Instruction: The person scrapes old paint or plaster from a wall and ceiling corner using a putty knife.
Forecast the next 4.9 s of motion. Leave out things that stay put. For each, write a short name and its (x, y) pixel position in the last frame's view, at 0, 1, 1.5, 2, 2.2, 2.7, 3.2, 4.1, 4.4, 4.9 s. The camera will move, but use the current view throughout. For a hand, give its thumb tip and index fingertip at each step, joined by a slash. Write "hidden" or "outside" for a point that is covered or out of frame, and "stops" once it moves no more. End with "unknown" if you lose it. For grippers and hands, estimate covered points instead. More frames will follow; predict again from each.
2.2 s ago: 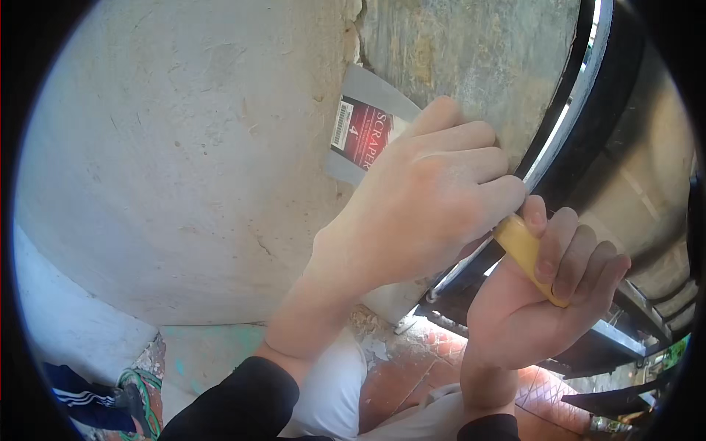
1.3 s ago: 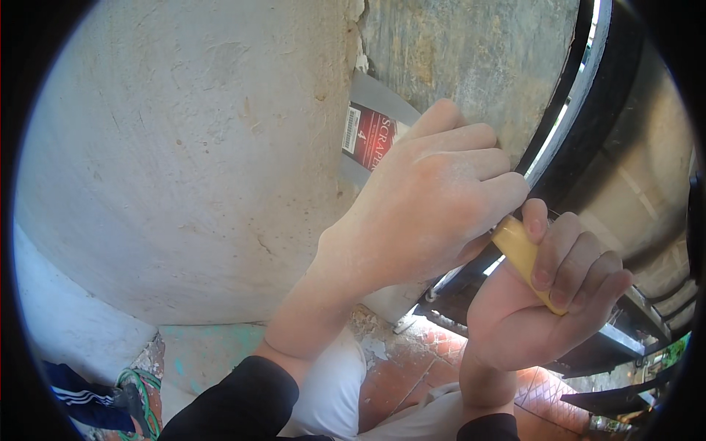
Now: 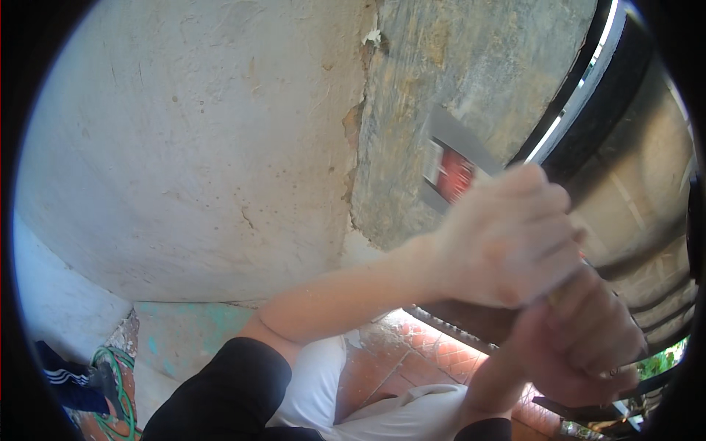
putty knife with yellow handle and red label: (460, 178) (451, 146) (454, 166) (389, 234) (385, 250) (415, 284) (418, 286) (434, 292) (431, 294) (410, 270)
left hand: (572, 229)/(535, 256) (549, 250)/(508, 260) (551, 236)/(530, 245) (463, 274)/(436, 286) (452, 292)/(420, 300) (437, 336)/(430, 329) (431, 344)/(428, 331) (452, 344)/(440, 335) (453, 347)/(436, 334) (451, 336)/(432, 317)
right hand: (623, 389)/(583, 373) outside/(530, 420) (612, 346)/(574, 355) (498, 338)/(482, 347) (457, 355)/(444, 358) (437, 346)/(431, 330) (441, 345)/(434, 351) (455, 348)/(446, 361) (453, 349)/(442, 360) (444, 335)/(436, 351)

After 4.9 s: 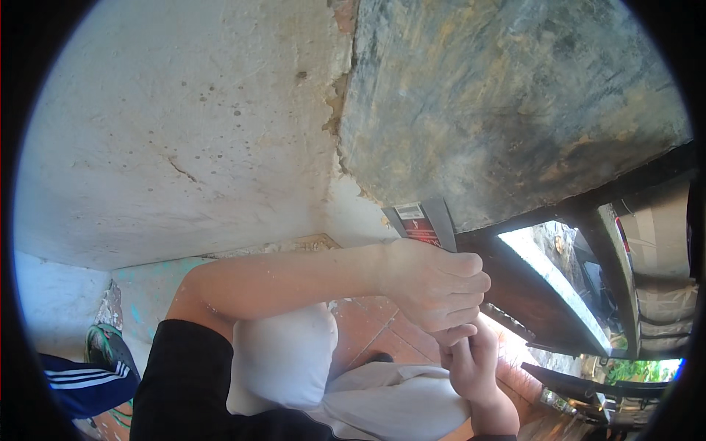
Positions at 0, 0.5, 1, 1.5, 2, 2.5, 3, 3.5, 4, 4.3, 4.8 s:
putty knife with yellow handle and red label: (422, 232) (433, 240) (433, 249) (420, 202) (419, 225) (399, 204) (405, 195) (397, 201) (387, 188) (391, 188) (415, 215)
left hand: (472, 329)/(449, 302) (468, 332)/(447, 306) (467, 335)/(445, 311) (471, 292)/(446, 279) (465, 311)/(436, 295) (458, 281)/(427, 276) (463, 284)/(431, 279) (452, 281)/(423, 271) (450, 267)/(419, 264) (448, 271)/(419, 260) (467, 295)/(440, 287)
right hand: (459, 322)/(447, 339) (455, 325)/(445, 345) (450, 339)/(443, 327) (451, 305)/(439, 299) (443, 328)/(436, 339) (437, 303)/(428, 313) (448, 300)/(443, 321) (442, 300)/(432, 314) (433, 296)/(430, 318) (433, 293)/(428, 310) (444, 316)/(438, 342)

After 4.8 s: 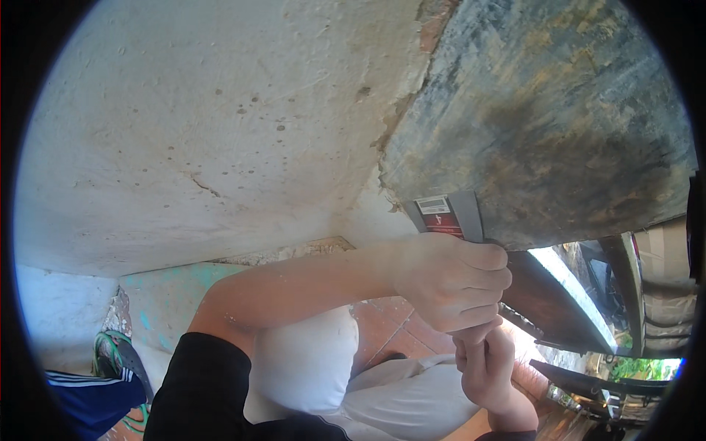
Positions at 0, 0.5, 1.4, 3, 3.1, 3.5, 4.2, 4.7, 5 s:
putty knife with yellow handle and red label: (443, 224) (418, 206) (428, 215) (426, 222) (420, 204) (423, 211) (427, 217) (413, 207) (417, 215)
left hand: (495, 304)/(469, 296) (479, 287)/(449, 284) (482, 289)/(454, 287) (484, 294)/(449, 288) (489, 281)/(453, 277) (480, 290)/(446, 286) (478, 291)/(447, 290) (474, 291)/(439, 287) (472, 291)/(439, 289)
right hand: (471, 322)/(462, 346) (453, 321)/(449, 314) (458, 323)/(453, 298) (446, 319)/(447, 334) (450, 312)/(447, 320) (447, 316)/(440, 327) (445, 311)/(436, 322) (444, 316)/(435, 325) (440, 317)/(435, 326)

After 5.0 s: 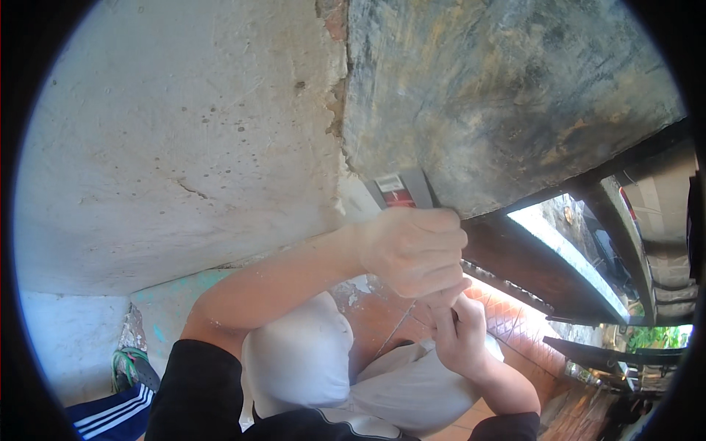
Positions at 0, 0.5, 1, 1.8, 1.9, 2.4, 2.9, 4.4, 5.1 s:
putty knife with yellow handle and red label: (399, 198) (393, 183) (384, 184) (376, 181) (376, 185) (433, 222) (434, 218) (439, 221) (430, 203)
left hand: (460, 267)/(426, 268) (457, 250)/(424, 255) (451, 244)/(419, 249) (449, 249)/(420, 251) (449, 256)/(423, 253) (482, 297)/(464, 295) (496, 293)/(467, 293) (481, 297)/(461, 289) (474, 283)/(462, 280)
right hand: (436, 297)/(433, 307) (430, 284)/(426, 287) (438, 274)/(428, 285) (433, 276)/(418, 277) (434, 278)/(419, 277) (471, 319)/(457, 321) (477, 312)/(466, 321) (470, 312)/(461, 335) (470, 299)/(464, 330)

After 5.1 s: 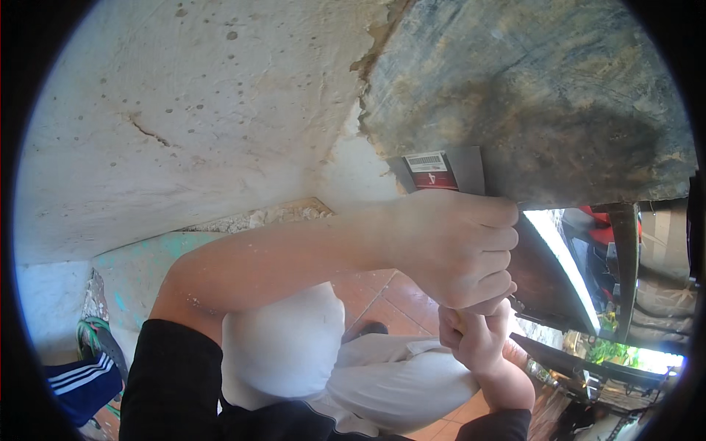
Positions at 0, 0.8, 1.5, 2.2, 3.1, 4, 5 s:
putty knife with yellow handle and red label: (437, 181) (435, 188) (439, 184) (424, 167) (426, 174) (409, 164) (409, 152)
left hand: (476, 278)/(468, 274) (452, 279)/(456, 268) (461, 275)/(463, 272) (492, 263)/(460, 259) (474, 267)/(458, 261) (460, 258)/(441, 256) (483, 253)/(432, 248)
right hand: (466, 293)/(454, 325) (458, 299)/(448, 319) (458, 300)/(444, 319) (456, 290)/(447, 329) (439, 295)/(430, 308) (433, 292)/(423, 312) (442, 275)/(412, 299)

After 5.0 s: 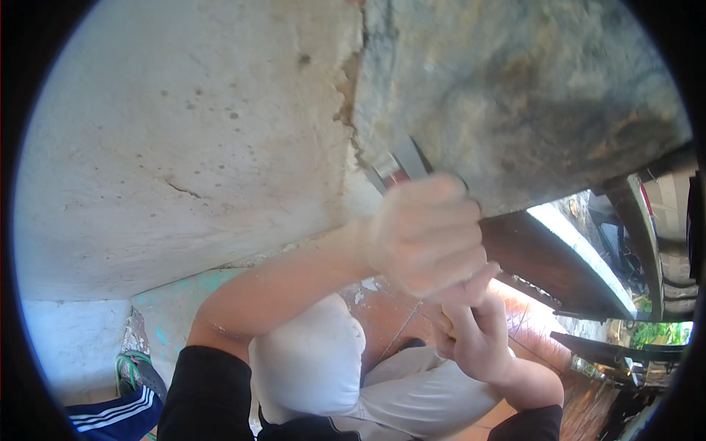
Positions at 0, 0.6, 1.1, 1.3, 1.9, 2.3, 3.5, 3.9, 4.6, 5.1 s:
putty knife with yellow handle and red label: (398, 176) (388, 177) (415, 191) (419, 190) (380, 168) (397, 179) (398, 189) (393, 177) (381, 182) (382, 175)
left hand: (479, 258)/(430, 261) (475, 241)/(431, 252) (489, 267)/(450, 273) (496, 268)/(454, 272) (472, 237)/(431, 248) (465, 257)/(430, 259) (463, 260)/(428, 266) (467, 246)/(427, 254) (449, 246)/(415, 257) (458, 243)/(415, 256)
right hand: (449, 284)/(426, 310) (449, 265)/(432, 292) (457, 308)/(448, 331) (460, 304)/(451, 324) (449, 285)/(437, 293) (446, 296)/(435, 300) (434, 306)/(422, 298) (438, 296)/(430, 295) (431, 302)/(423, 298) (426, 298)/(417, 293)

